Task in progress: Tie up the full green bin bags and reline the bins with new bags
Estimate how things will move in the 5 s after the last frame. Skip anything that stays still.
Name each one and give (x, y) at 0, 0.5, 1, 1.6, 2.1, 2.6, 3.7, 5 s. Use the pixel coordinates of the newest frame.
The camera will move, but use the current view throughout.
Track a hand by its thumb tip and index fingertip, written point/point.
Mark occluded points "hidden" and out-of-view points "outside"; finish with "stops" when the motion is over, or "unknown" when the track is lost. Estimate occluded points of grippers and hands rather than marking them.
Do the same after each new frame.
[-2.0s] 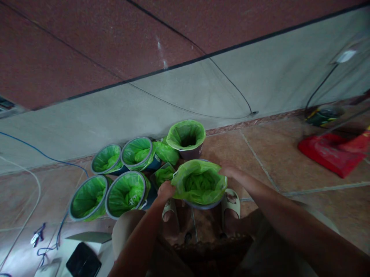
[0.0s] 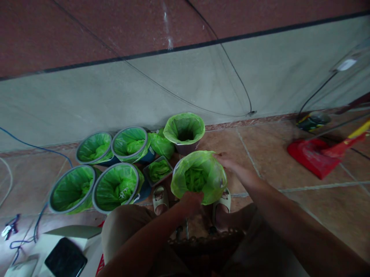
left hand: (203, 206)/(203, 200) (196, 196)/(198, 194) (198, 195)/(196, 204) (178, 173)/(177, 174) unknown

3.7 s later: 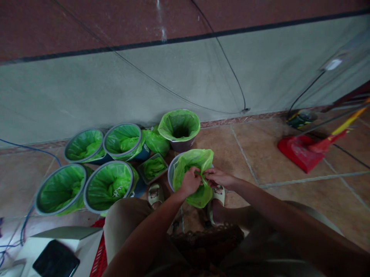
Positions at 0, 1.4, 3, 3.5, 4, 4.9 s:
green drawstring bin bag: (195, 177) (193, 177) (192, 182) (191, 181) stops
left hand: (199, 177)/(201, 173) (176, 165)/(178, 164) (199, 162)/(200, 167) (197, 159)/(199, 165) (193, 158)/(197, 161) (191, 157)/(195, 156)
right hand: (203, 178)/(203, 177) (209, 170)/(210, 172) (200, 131)/(197, 134) (195, 146)/(196, 144) (196, 165)/(201, 169) (192, 160)/(190, 159)

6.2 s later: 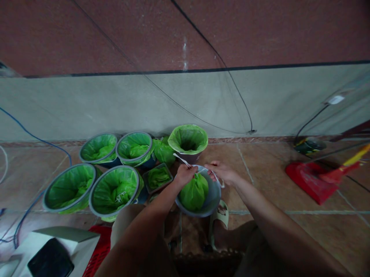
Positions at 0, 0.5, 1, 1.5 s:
left hand: (197, 168)/(197, 175) (207, 177)/(205, 175) (206, 172)/(204, 173) (200, 175)/(199, 175)
right hand: (202, 166)/(207, 169) (202, 169)/(204, 173) (198, 169)/(198, 172) (202, 180)/(203, 180)

